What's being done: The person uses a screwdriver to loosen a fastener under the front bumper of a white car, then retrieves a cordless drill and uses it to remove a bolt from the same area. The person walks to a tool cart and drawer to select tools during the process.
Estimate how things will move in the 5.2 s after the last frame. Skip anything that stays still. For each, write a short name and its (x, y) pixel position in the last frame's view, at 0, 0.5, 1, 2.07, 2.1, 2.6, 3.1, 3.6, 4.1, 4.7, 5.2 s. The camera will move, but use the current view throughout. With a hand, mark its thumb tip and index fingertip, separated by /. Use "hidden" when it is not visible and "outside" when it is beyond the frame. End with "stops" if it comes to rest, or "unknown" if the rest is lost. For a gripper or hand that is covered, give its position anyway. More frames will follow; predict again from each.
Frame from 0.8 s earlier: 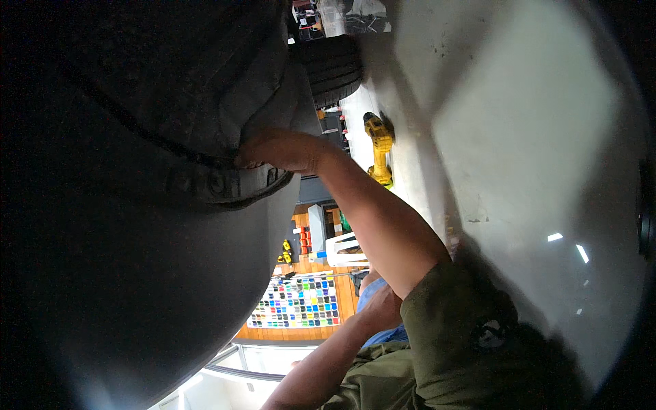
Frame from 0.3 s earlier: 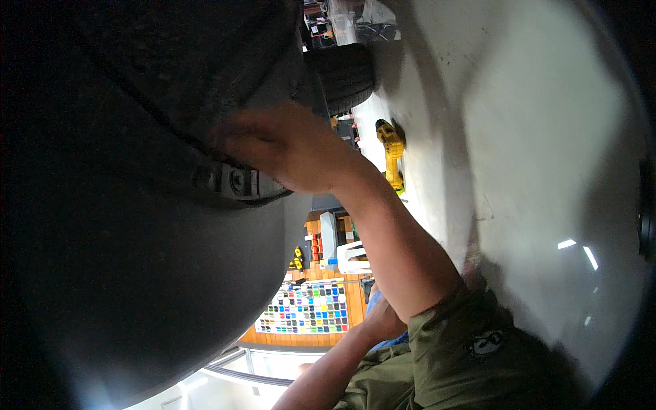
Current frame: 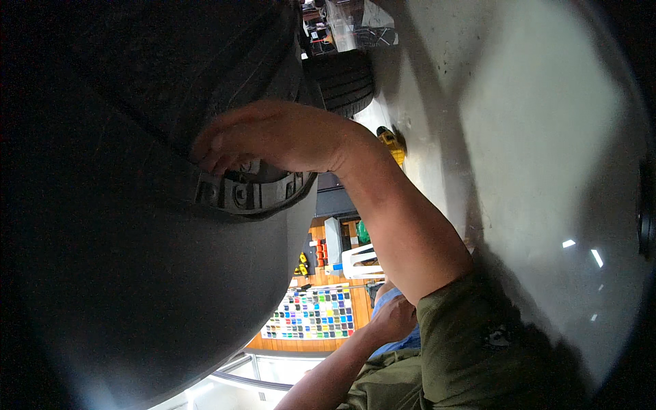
small metal wrench: hidden hidden hidden (227, 187) (229, 182) (285, 166) (316, 158) (335, 153) (368, 88) (398, 33) (407, 80)
left hand: (420, 312)/(426, 299) (431, 323)/(435, 293) (435, 323)/(439, 306) (435, 327)/(440, 307) (436, 327)/(441, 307) (435, 328)/(438, 305) (418, 322)/(421, 305) (415, 325)/(419, 314) (398, 294)/(401, 292) (401, 331)/(403, 326) (373, 345)/(374, 339)
right hand: (215, 156)/(194, 155) (209, 169)/(198, 165) (207, 174)/(201, 165) (192, 180)/(204, 179) (196, 183)/(204, 181) (305, 131)/(292, 127) (267, 190)/(261, 186) (344, 149)/(340, 150) (368, 114)/(370, 115) (373, 40)/(377, 35) (394, 96)/(397, 92)

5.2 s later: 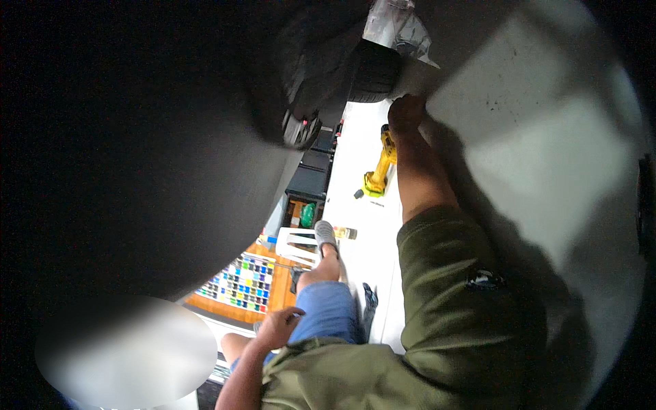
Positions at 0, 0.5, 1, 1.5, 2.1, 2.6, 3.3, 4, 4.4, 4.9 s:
small metal wrench: (418, 96) (402, 147) (406, 164) (413, 165) (413, 165) (413, 165) (413, 165) (413, 165) hidden hidden
left hand: (300, 319)/(302, 313) (253, 342)/(256, 339) (257, 289)/(261, 287) (320, 251)/(325, 247) (283, 216)/(286, 209) (284, 213)/(286, 210) (322, 262)/(326, 259) (325, 267)/(329, 265) (277, 291)/(283, 290) (228, 314)/(237, 312)
right hand: (396, 106)/(400, 104) (394, 160)/(397, 152) (417, 186)/(419, 169) (434, 344)/(451, 326) (421, 354)/(439, 340) (453, 360)/(479, 352) (420, 176)/(426, 184) (378, 245)/(394, 247) (275, 378)/(284, 388) outside

